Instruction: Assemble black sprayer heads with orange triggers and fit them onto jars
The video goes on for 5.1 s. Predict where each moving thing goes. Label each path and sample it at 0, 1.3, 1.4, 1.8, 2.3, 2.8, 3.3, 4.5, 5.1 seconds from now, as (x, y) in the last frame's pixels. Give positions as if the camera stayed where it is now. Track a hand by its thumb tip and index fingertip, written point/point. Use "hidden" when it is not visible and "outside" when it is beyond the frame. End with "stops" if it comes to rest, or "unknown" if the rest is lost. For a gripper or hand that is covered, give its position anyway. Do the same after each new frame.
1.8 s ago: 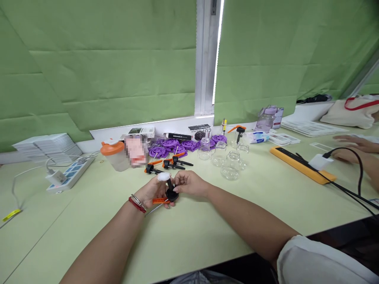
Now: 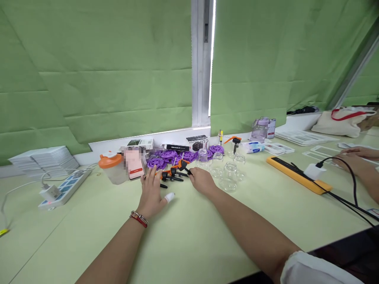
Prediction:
black sprayer head with orange trigger: (184, 166) (180, 178) (180, 180) (178, 192) (168, 199) (179, 183) (168, 198) (170, 194) (174, 193)
black sprayer head with orange trigger: (174, 171) (173, 172) (172, 173) (167, 186) (152, 202) (155, 199) (157, 205) (162, 215) (162, 215)
black sprayer head with orange trigger: (165, 177) (165, 176) (164, 178) (159, 192) (146, 209) (147, 205) (148, 208) (137, 209) (137, 209)
black sprayer head with orange trigger: (150, 181) (147, 180) (147, 182) (139, 196) (118, 213) stops
left hand: (172, 193)/(163, 170) (171, 188)/(170, 176) (170, 189)/(169, 178) (164, 202)/(164, 192) (152, 212)/(150, 196) (157, 210)/(158, 191) (158, 213)/(161, 195) (173, 258)/(187, 224) (173, 192)/(174, 181)
right hand: (189, 176)/(189, 177) (192, 183)/(183, 178) (193, 184)/(183, 180) (192, 194)/(181, 193) (181, 203)/(171, 201) (189, 190)/(181, 186) (180, 203)/(172, 196) (195, 211)/(193, 192) (219, 179)/(234, 164)

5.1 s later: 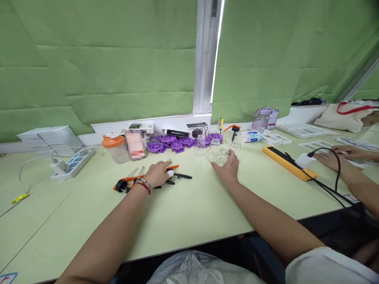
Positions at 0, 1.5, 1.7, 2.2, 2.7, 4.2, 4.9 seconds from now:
black sprayer head with orange trigger: (172, 173) (164, 163) (164, 163) (172, 167) stops
clear glass jar: (222, 160) (202, 159) (200, 161) (191, 166) (189, 168) stops
right hand: (213, 162)/(229, 150) (209, 150)/(209, 152) (207, 152)/(207, 154) (198, 156)/(198, 158) (197, 157)/(196, 161) (198, 161)/(195, 166) (199, 161)/(194, 163)

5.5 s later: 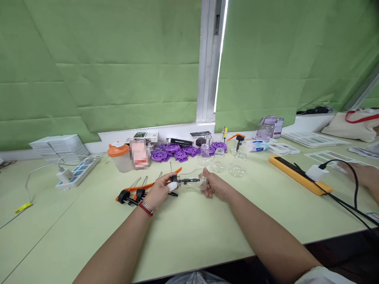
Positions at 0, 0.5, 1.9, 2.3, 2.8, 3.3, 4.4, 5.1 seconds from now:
black sprayer head with orange trigger: (175, 180) (173, 179) (171, 178) (171, 180) (172, 178) (172, 178) (190, 162) (179, 152)
black sprayer head with orange trigger: (167, 192) (167, 192) (167, 192) (167, 192) (167, 192) (167, 192) (167, 192) (158, 188)
clear glass jar: (193, 181) (191, 179) (190, 178) (190, 179) (190, 177) (190, 177) (193, 175) (181, 165)
left hand: (179, 183)/(178, 173) (177, 182)/(176, 173) (177, 181)/(177, 172) (177, 181)/(177, 174) (175, 180)/(176, 174) (175, 180)/(175, 173) (164, 175)/(165, 163) (159, 192)/(164, 183)
right hand: (204, 169)/(198, 177) (203, 170)/(197, 173) (200, 173)/(197, 168) (201, 175)/(198, 166) (199, 176)/(197, 165) (201, 174)/(197, 165) (190, 181)/(194, 167) (189, 170)/(194, 157)

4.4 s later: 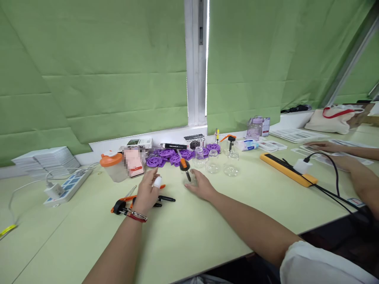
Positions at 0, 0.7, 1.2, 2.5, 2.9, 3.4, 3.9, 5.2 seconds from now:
black sprayer head with orange trigger: (185, 166) (174, 157) stops
black sprayer head with orange trigger: (160, 197) (155, 195) (171, 196) (169, 185) (174, 186) (176, 187) (175, 187) (170, 186)
clear glass jar: (189, 178) (176, 169) stops
clear glass jar: (213, 163) (213, 163) (213, 160) (196, 182) (194, 184) (194, 185) (193, 185) (188, 184)
left hand: (160, 181)/(160, 169) (156, 199)/(161, 189) (177, 201)/(177, 191) (176, 191)/(172, 180) (180, 193)/(177, 181) (180, 191)/(180, 183) (179, 190)/(180, 183) (174, 187)/(174, 180)
right hand: (186, 185)/(189, 170) (184, 174)/(189, 161) (207, 168)/(219, 155) (203, 190)/(198, 173) (201, 193)/(195, 175) (201, 193)/(195, 175) (198, 186)/(195, 176) (198, 179)/(194, 176)

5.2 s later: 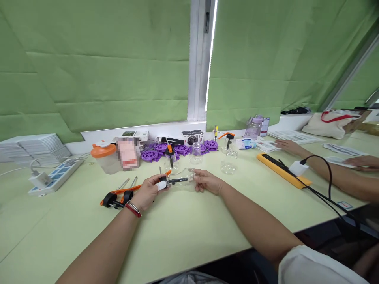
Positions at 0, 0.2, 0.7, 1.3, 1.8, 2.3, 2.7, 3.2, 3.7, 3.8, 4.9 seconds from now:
right hand: (193, 176)/(189, 172) (194, 167)/(193, 185) (193, 171)/(192, 181) (193, 170)/(192, 182) (193, 169)/(191, 181) (194, 170)/(191, 181) (194, 169)/(192, 182) (194, 169)/(190, 181) (193, 173)/(189, 176) (192, 179)/(188, 171) (193, 170)/(189, 179)

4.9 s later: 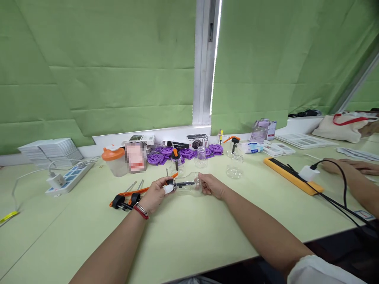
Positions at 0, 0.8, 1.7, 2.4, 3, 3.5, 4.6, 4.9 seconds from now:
black sprayer head with orange trigger: (171, 184) (171, 184) (195, 158) (190, 153) stops
black sprayer head with orange trigger: (136, 198) (136, 198) (136, 198) (161, 198) (167, 196) (163, 187) (176, 185) (177, 187)
clear glass jar: (189, 184) (191, 184) (195, 170) (190, 165) stops
clear glass jar: (201, 157) (201, 157) (201, 157) (201, 157) (206, 157) (205, 176) (195, 184) (195, 187)
left hand: (175, 186)/(175, 179) (178, 190)/(177, 179) (145, 185)/(141, 187) (162, 188)/(165, 190) (167, 209)/(173, 190) (171, 191)/(168, 181) (180, 190)/(181, 180) (179, 189)/(182, 182)
right hand: (198, 174)/(194, 183) (196, 173)/(194, 183) (192, 177)/(198, 165) (203, 159)/(210, 153) (202, 163)/(212, 157) (200, 179)/(206, 168) (197, 192)/(197, 176) (198, 194)/(196, 176)

